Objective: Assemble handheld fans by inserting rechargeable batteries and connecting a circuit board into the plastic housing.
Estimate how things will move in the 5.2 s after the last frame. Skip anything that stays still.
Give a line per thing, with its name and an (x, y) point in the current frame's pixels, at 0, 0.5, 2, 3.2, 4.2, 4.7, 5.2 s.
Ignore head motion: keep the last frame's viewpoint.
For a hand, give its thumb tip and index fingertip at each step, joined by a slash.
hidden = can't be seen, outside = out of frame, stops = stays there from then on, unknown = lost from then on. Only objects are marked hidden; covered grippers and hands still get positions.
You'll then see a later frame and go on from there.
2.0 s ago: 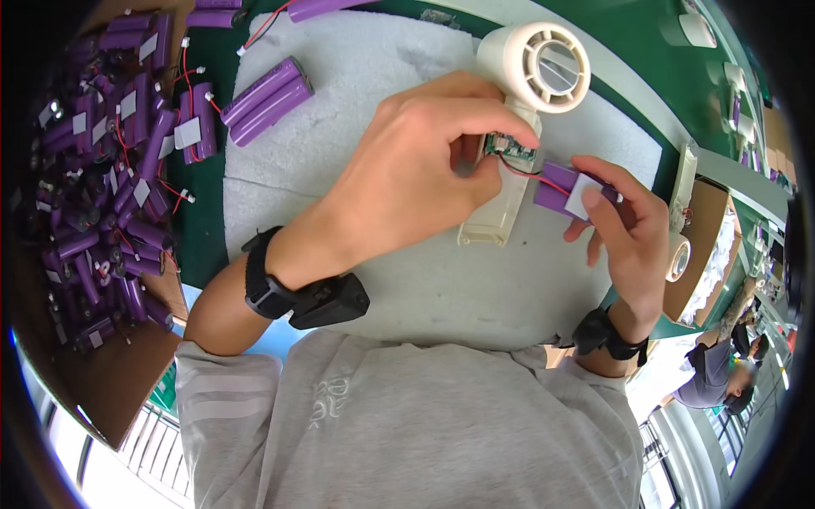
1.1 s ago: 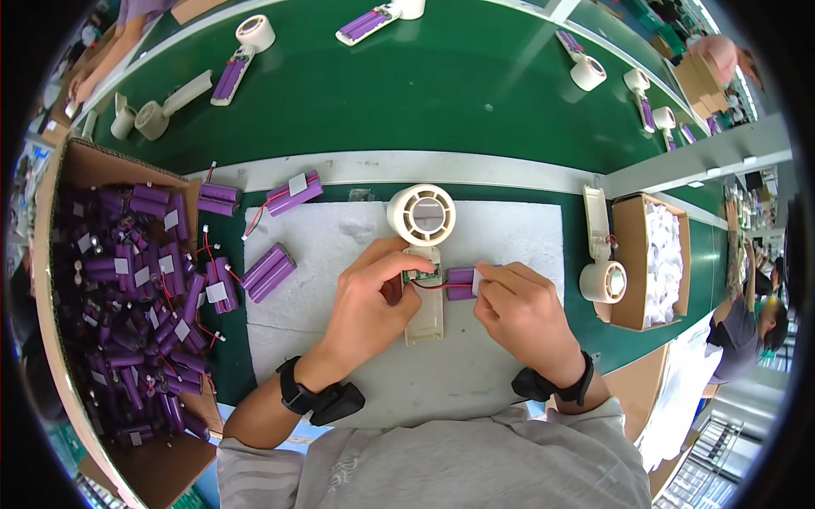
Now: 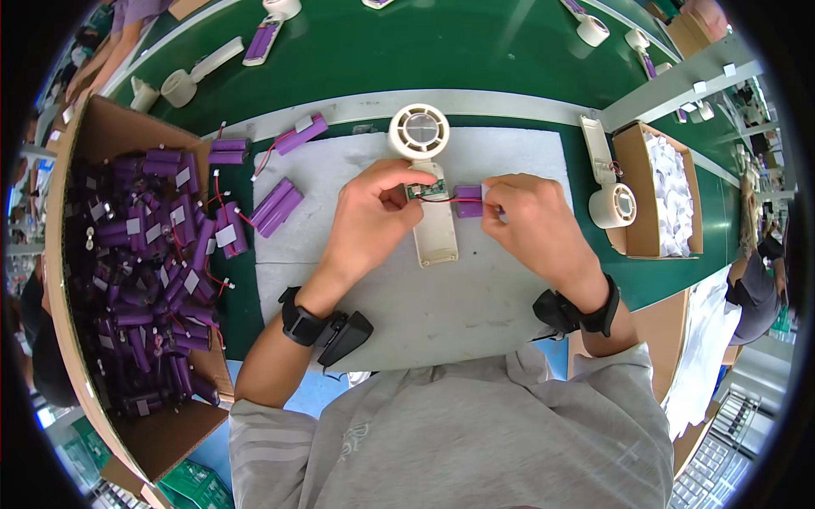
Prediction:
cream handheld fan housing: (427, 174) (423, 175) (409, 162) (398, 158) (401, 170) stops
purple battery pack: (479, 201) (485, 202) (455, 270) (440, 240) (423, 220) (417, 210) (413, 219)
left hand: (415, 206)/(430, 183) (420, 200)/(434, 178) (426, 220)/(437, 189) (424, 216)/(434, 192) (433, 239)/(441, 194) (432, 236)/(439, 192) (433, 231)/(442, 189)
right hand: (496, 210)/(500, 204) (667, 160)/(668, 146) (472, 299)/(434, 255) (459, 285)/(455, 245) (460, 277)/(450, 211) (461, 277)/(452, 204) (464, 269)/(446, 218)

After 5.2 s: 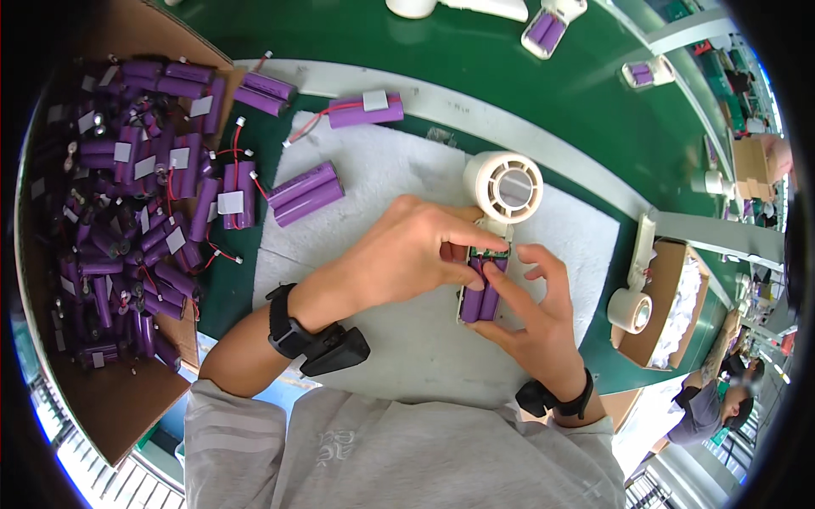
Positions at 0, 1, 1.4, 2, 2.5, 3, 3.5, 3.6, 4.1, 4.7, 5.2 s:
cream handheld fan housing: (493, 232) (579, 36) stops
purple battery pack: (483, 290) (531, 136) (544, 74) stops
cream handheld fan housing: (448, 5) (503, 7) (504, 67) (499, 261) (496, 273) (516, 245) stops
purple battery pack: (367, 109) (367, 109) (367, 109) (367, 109) (386, 101) (608, 262) (551, 303) (530, 307) (529, 306) (532, 301) (547, 298)
small green circuit board: hidden hidden hidden hidden hidden hidden (485, 268) (482, 270) (477, 277) (506, 263) (482, 263)
left hand: (475, 279)/(505, 243) (499, 216)/(517, 183) (490, 189)/(493, 150) (507, 257)/(518, 222) (494, 278)/(494, 249) (504, 264)/(499, 246) (478, 282)/(493, 264) (480, 283)/(493, 265) (465, 272)/(493, 261) (476, 285)/(497, 280) (476, 283)/(489, 273)
right hand: (482, 317)/(492, 269) (551, 30)/outside (539, 81)/(530, 68) (552, 247)/(553, 210) (405, 121)/(388, 81) (562, 262)/(570, 237) (509, 277)/(532, 266) (494, 287)/(515, 275) (499, 288)/(506, 277) (502, 290)/(511, 275) (536, 285)/(542, 268)

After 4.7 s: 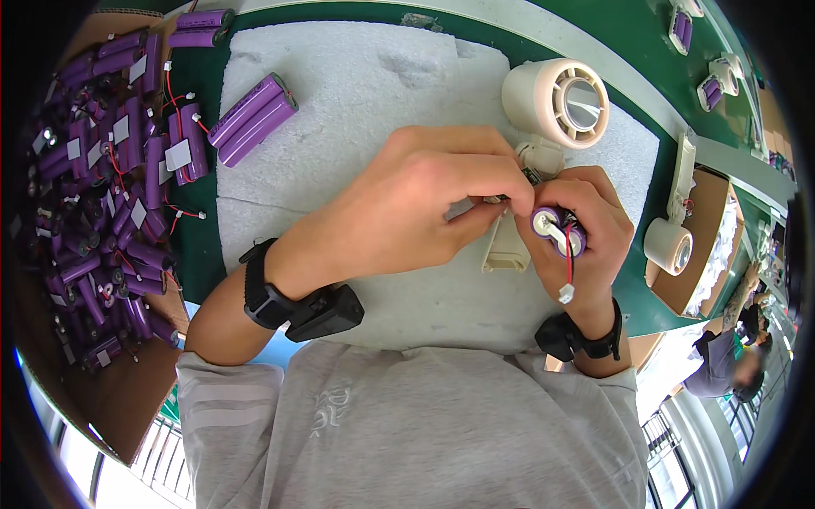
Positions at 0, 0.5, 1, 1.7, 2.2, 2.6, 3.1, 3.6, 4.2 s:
purple battery pack: (559, 230) (580, 230) (580, 230) (580, 230) (571, 231) (570, 229) (571, 231) (570, 244) (570, 231)
small green circuit board: (525, 181) (492, 182) (492, 187) (494, 180) (494, 173) (498, 163) (506, 159) (508, 163) (532, 173)
left hand: (487, 210)/(514, 204) (487, 207)/(503, 194) (516, 217)/(514, 200) (507, 201)/(517, 188) (495, 198)/(531, 176) (489, 202)/(526, 159) (491, 194)/(510, 150) (494, 196)/(516, 158) (487, 186)/(547, 158)
right hand: (521, 215)/(532, 196) (565, 212)/(572, 189) (526, 219)/(539, 205) (522, 210)/(527, 189) (523, 205)/(523, 188) (521, 204)/(523, 188) (523, 205)/(525, 189) (525, 208)/(533, 195) (520, 194)/(553, 159)

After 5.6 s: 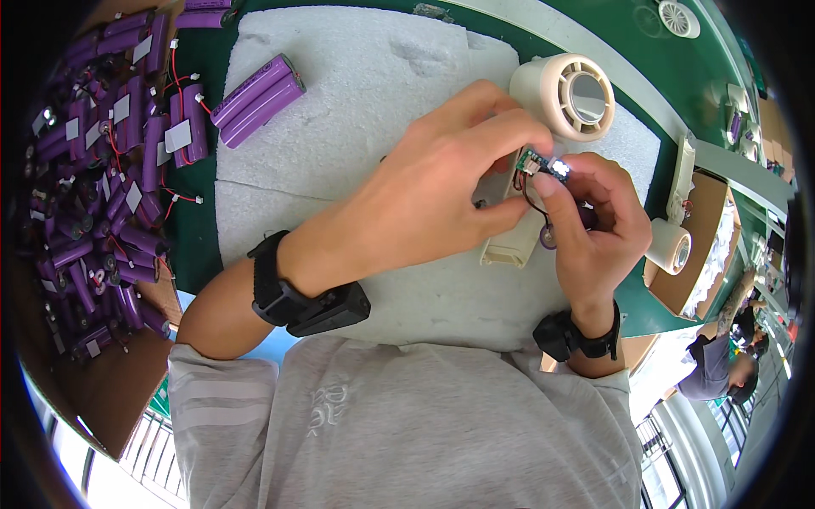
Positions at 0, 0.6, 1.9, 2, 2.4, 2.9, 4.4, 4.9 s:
cream handheld fan housing: (541, 151) (542, 152) (540, 156) (540, 160) (535, 159) (538, 151) (512, 112) (510, 115)
purple battery pack: (568, 227) (572, 237) (589, 228) (591, 220) (564, 218) (580, 220) (574, 213) (557, 181)
small green circuit board: (542, 165) (551, 173) (543, 171) (547, 176) (540, 173) (531, 168) (510, 128) (509, 134)
cream handheld fan housing: (675, 15) (675, 15) (675, 15) (675, 15) (675, 15) (715, 48) (667, 202) (667, 202)
left hand: (507, 194)/(550, 151) (506, 197)/(556, 159) (519, 188)/(564, 154) (520, 184)/(563, 158) (500, 184)/(543, 176) (497, 172)/(545, 160) (479, 140)/(527, 120) (471, 145)/(521, 124)
right hand: (532, 184)/(559, 160) (548, 184)/(566, 170) (548, 186)/(556, 166) (548, 185)/(559, 167) (530, 194)/(554, 192) unknown

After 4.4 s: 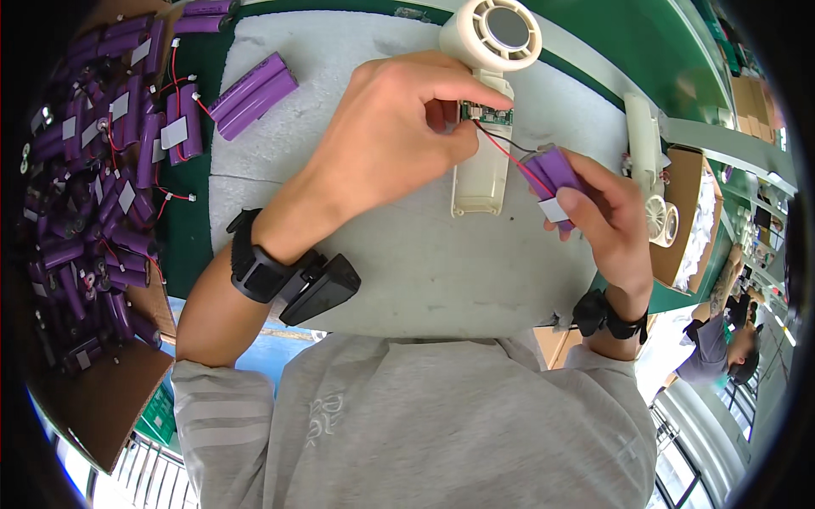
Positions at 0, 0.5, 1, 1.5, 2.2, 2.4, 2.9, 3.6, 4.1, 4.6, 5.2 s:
purple battery pack: (555, 186) (536, 157) (531, 155) (531, 158) (535, 161) (534, 161) (537, 167) (541, 228) (497, 229) (485, 197) (485, 192)
small green circuit board: (486, 113) (486, 119) (489, 118) (490, 116) (492, 115) (490, 115) (491, 119) (493, 131) (502, 133) stops
left hand: (460, 127)/(502, 104) (452, 132)/(497, 108) (457, 132)/(502, 106) (466, 125)/(509, 103) (465, 125)/(505, 105) (467, 127)/(505, 107) (461, 128)/(503, 103) (470, 151)/(508, 115) (468, 150)/(505, 116) (469, 144)/(502, 116) (469, 141)/(498, 118)
right hand: (545, 213)/(544, 158) (553, 191)/(559, 181) (553, 187)/(557, 176) (560, 184)/(561, 173) (580, 174)/(580, 165) (711, 196)/(713, 183) (535, 194)/(535, 122) (547, 310)/(502, 169) (502, 268)/(486, 197) (494, 242)/(482, 172) (497, 234)/(494, 174)

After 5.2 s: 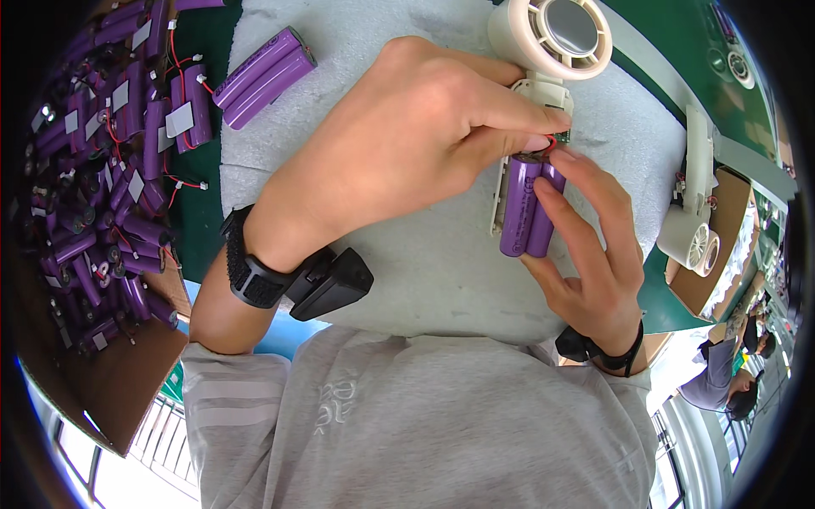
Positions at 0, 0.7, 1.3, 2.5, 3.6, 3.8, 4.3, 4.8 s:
cream handheld fan housing: (542, 101) (497, 62) (464, 51) (525, 65) (593, 15) hidden hidden hidden
purple battery pack: (531, 206) (526, 195) (515, 175) (526, 152) (567, 102) hidden hidden hidden
purple battery pack: (264, 78) (264, 78) (264, 78) (264, 78) (264, 78) (264, 78) (264, 78) (271, 54)
left hand: (518, 140)/(554, 119) (519, 142)/(556, 121) (518, 158)/(552, 121) (513, 180)/(559, 125) (542, 134)/(571, 40) (537, 98)/(553, 8) (545, 141)/(563, 130) (537, 158)/(559, 155)
right hand: (535, 241)/(542, 181) (533, 242)/(542, 191) (525, 237)/(552, 217) (518, 248)/(566, 150) (551, 157)/(582, 84) (623, 58)/outside (369, 117)/(311, 41) (319, 69)/(301, 29)

